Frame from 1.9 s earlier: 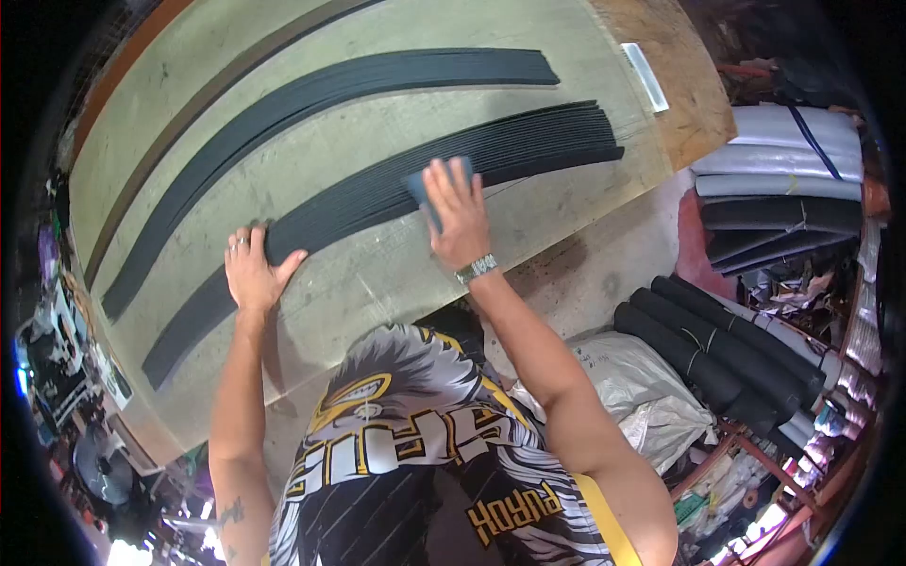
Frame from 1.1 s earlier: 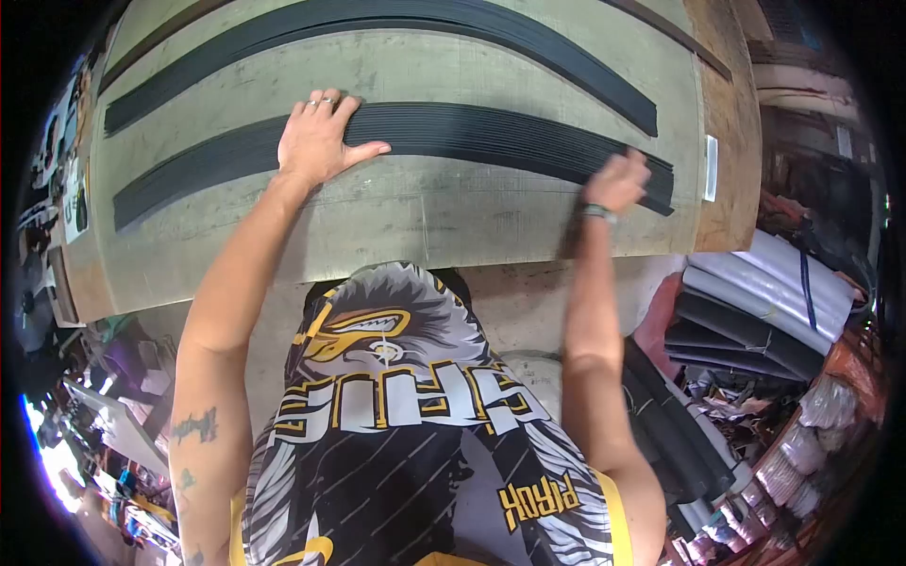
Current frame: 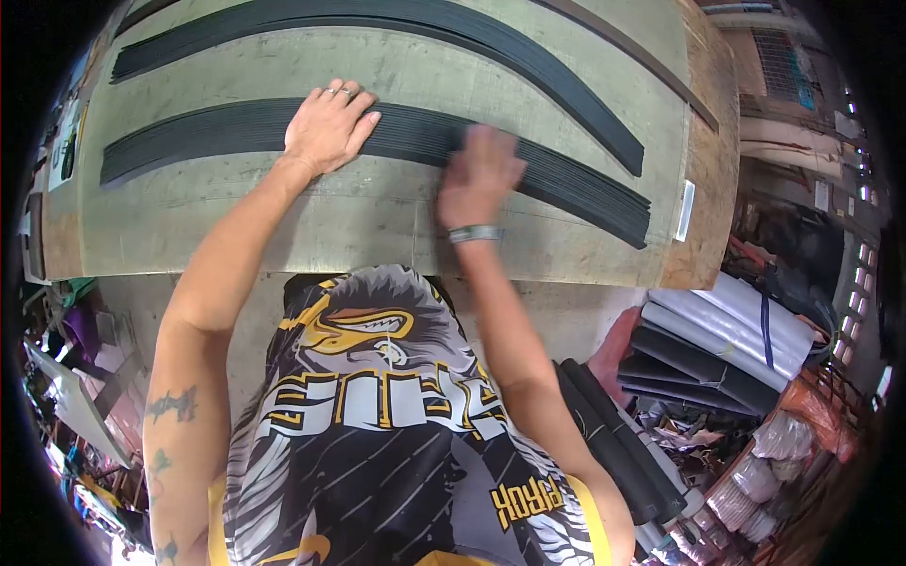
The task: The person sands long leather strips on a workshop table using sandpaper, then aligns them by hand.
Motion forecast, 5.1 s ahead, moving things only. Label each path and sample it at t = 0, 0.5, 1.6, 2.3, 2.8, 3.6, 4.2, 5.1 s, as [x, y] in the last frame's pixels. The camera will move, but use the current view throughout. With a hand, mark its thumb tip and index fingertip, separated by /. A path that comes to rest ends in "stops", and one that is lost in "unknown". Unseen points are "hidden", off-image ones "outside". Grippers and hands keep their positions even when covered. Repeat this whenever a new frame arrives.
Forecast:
blue-backed sandpaper piece: [476, 146] [483, 145] [533, 163] [289, 139] [264, 128] [496, 138] [524, 157] [356, 157]
wide bundle of black leather strips: [399, 132] [401, 132] [409, 135] [349, 124] [335, 125] [327, 123] [320, 124] [380, 126]
left hand: [373, 114]/[368, 98] [376, 116]/[370, 97] [377, 116]/[376, 95] [209, 117]/[201, 106] stops
right hand: [462, 159]/[477, 130] [469, 156]/[488, 130] [508, 167]/[534, 145] [295, 169]/[286, 123] [261, 153]/[259, 109] [482, 140]/[494, 119] [506, 162]/[526, 141] [367, 191]/[383, 134]

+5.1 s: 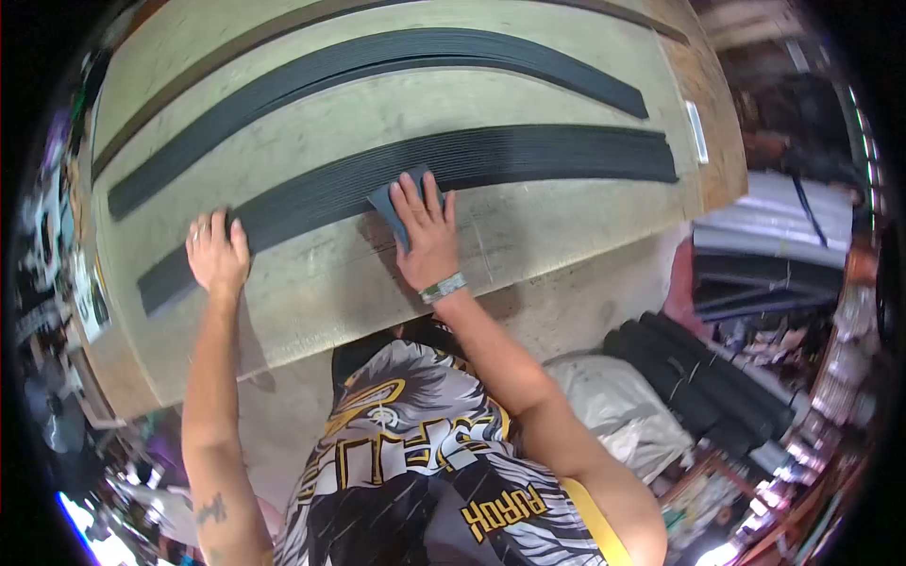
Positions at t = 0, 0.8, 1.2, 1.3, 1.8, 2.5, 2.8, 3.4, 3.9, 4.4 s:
blue-backed sandpaper piece: [399, 202] [364, 184] [265, 210] [198, 265] [244, 221] [260, 208] [290, 186] [281, 205] [254, 208] [332, 177]
wide bundle of black leather strips: [403, 166] [350, 185] [317, 193] [293, 204] [282, 206] [297, 201] [283, 210] [287, 220] [240, 242] hidden
left hand: [233, 220]/[222, 207] [221, 232]/[204, 219] [166, 268]/[149, 258] [166, 270]/[150, 258] [169, 266]/[151, 252] [159, 263]/[152, 253] [162, 266]/[155, 254] [164, 270]/[153, 242] [153, 283]/[142, 257] unknown
right hand: [421, 229]/[416, 173] [373, 217]/[358, 179] [279, 241]/[256, 187] [211, 292]/[185, 253] [256, 256]/[236, 208] [262, 223]/[246, 200] [295, 210]/[287, 169] [283, 219]/[276, 189] [255, 218]/[250, 198] [323, 186]/[328, 165]

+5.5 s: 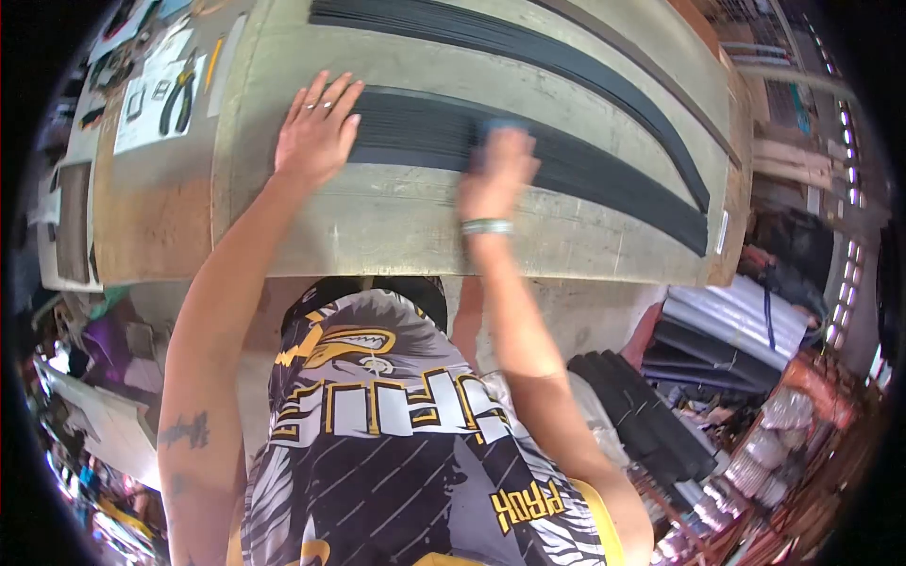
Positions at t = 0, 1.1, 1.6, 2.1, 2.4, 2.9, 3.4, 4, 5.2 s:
blue-backed sandpaper piece: [495, 140] [625, 189] [672, 216] [669, 202] [599, 174] [505, 145] [586, 150] [511, 134] [328, 148]
wide bundle of black leather strips: [555, 160] [580, 171] [583, 176] [578, 173] [582, 176] [577, 167] [570, 155] [528, 147] [532, 159]
left hand: [352, 115]/[357, 80] [349, 116]/[364, 80] [358, 118]/[370, 82] [355, 115]/[366, 78] [356, 115]/[369, 78] [353, 118]/[368, 80] [355, 116]/[359, 81] [270, 115]/[298, 94] [318, 166]/[300, 144]
right hand: [476, 173]/[502, 131] [610, 197]/[630, 187] [663, 211]/[671, 209] [658, 202]/[669, 197] [584, 206]/[606, 170] [497, 175]/[517, 131] [575, 165]/[587, 141] [495, 152]/[513, 125] [333, 190]/[329, 132]

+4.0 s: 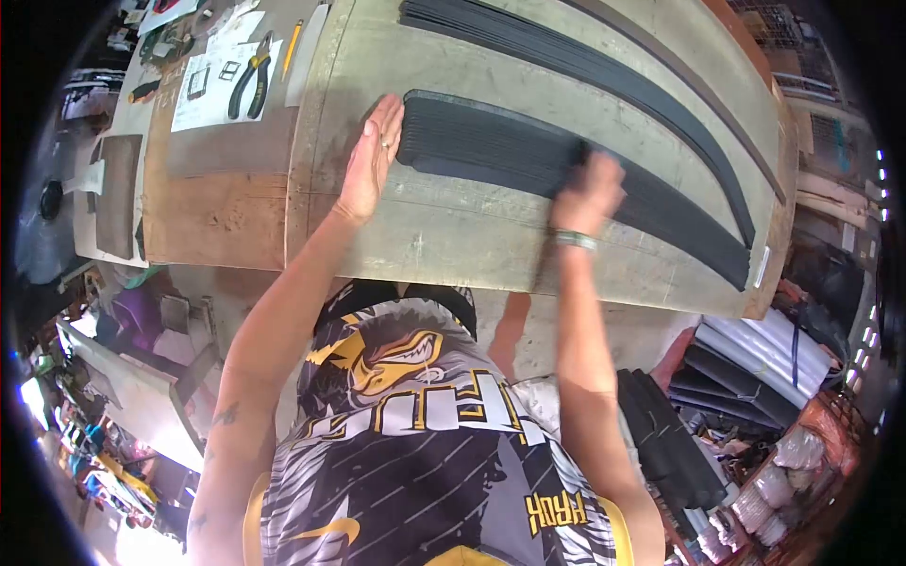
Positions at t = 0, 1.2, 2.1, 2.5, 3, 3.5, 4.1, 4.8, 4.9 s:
blue-backed sandpaper piece: [592, 163] [420, 157] [393, 170] [496, 152] [482, 139] [476, 153] [389, 155] [607, 163] [639, 181]
wide bundle of black leather strips: [620, 188] [616, 195] [594, 191] [595, 188] [591, 178] [604, 180] [604, 178] [616, 182] [606, 177]
left hand: [371, 118]/[392, 97] [406, 173]/[390, 148] [316, 160]/[376, 139] [318, 143]/[380, 130] [318, 129]/[383, 117] [307, 121]/[378, 116] [318, 116]/[382, 119] [424, 96]/[410, 94] [421, 92]/[411, 91]
right hand: [575, 179]/[594, 154] [419, 198]/[426, 142] [409, 204]/[404, 151] [488, 180]/[503, 139] [476, 181]/[492, 128] [473, 188]/[481, 140] [402, 201]/[389, 140] [591, 178]/[603, 153] [618, 183]/[632, 168]

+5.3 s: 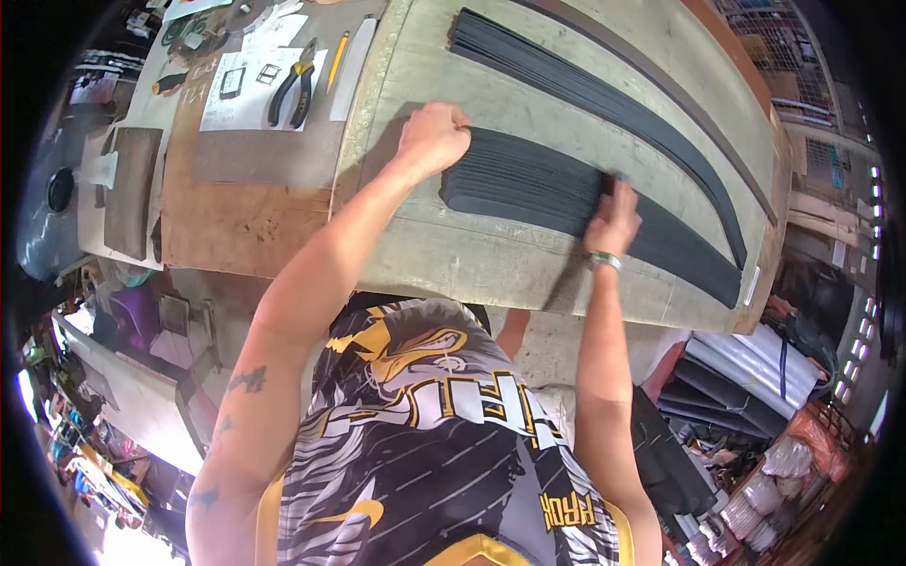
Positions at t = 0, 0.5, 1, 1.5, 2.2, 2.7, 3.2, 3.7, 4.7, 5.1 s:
blue-backed sandpaper piece: [616, 188] [591, 182] [594, 184] [609, 194] [529, 143] [634, 191] [688, 232] [631, 213] [721, 272] [731, 286]
wide bundle of black leather strips: [634, 219] [624, 216] [625, 220] [633, 219] [631, 214] [624, 208] [650, 229] [651, 232] [675, 249] [682, 253]
left hand: [468, 132]/[464, 126] [387, 98]/[455, 129] [402, 93]/[460, 122] [473, 114]/[465, 119] [462, 149]/[465, 130] [460, 147]/[454, 125] [521, 175]/[515, 135] [514, 169]/[526, 134] [639, 217]/[639, 188] [659, 227]/[661, 200]
right hand: [603, 198]/[609, 181] [581, 199]/[587, 172] [583, 203]/[590, 176] [595, 217]/[612, 187] [528, 157]/[533, 133] [631, 207]/[629, 187] [686, 240]/[690, 230] [627, 245]/[645, 210] [709, 272]/[719, 267] [724, 294]/[733, 284]

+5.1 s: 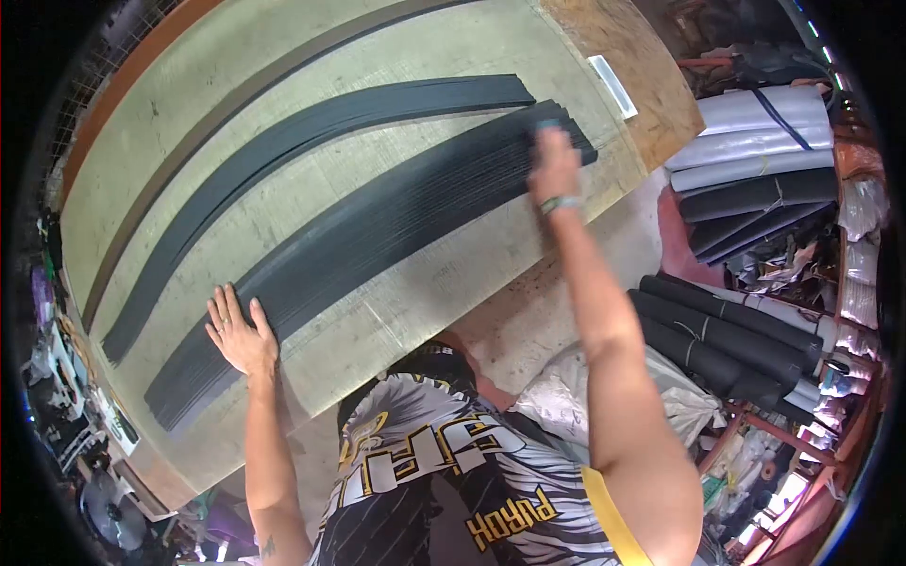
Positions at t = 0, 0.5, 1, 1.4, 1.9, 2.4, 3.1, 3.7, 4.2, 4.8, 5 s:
blue-backed sandpaper piece: [546, 137] [411, 214] [360, 233] [305, 250] [234, 341] [141, 335] [142, 352] [140, 321] [201, 403] [248, 349] [210, 394]
wide bundle of black leather strips: [375, 226] [377, 224] [293, 288] [250, 321] [202, 380] [198, 388] [203, 386] [180, 427] [182, 424] [227, 362] [224, 366]
left hand: [252, 301]/[225, 284] [252, 301]/[226, 283] [253, 310]/[224, 299] [249, 314]/[223, 296] [157, 407]/[146, 397] [155, 398]/[142, 386] [169, 427]/[146, 425] [175, 438]/[166, 438] [173, 437]/[170, 440] [177, 432]/[168, 434] [177, 431]/[168, 434]
right hand: [540, 163]/[539, 134] [440, 238]/[419, 198] [367, 260]/[348, 228] [289, 280]/[310, 270] [219, 369]/[244, 351] [145, 358]/[124, 323] [192, 393]/[172, 368] [144, 335]/[135, 290] [208, 398]/[184, 378] [271, 357]/[246, 333] [237, 400]/[205, 383]

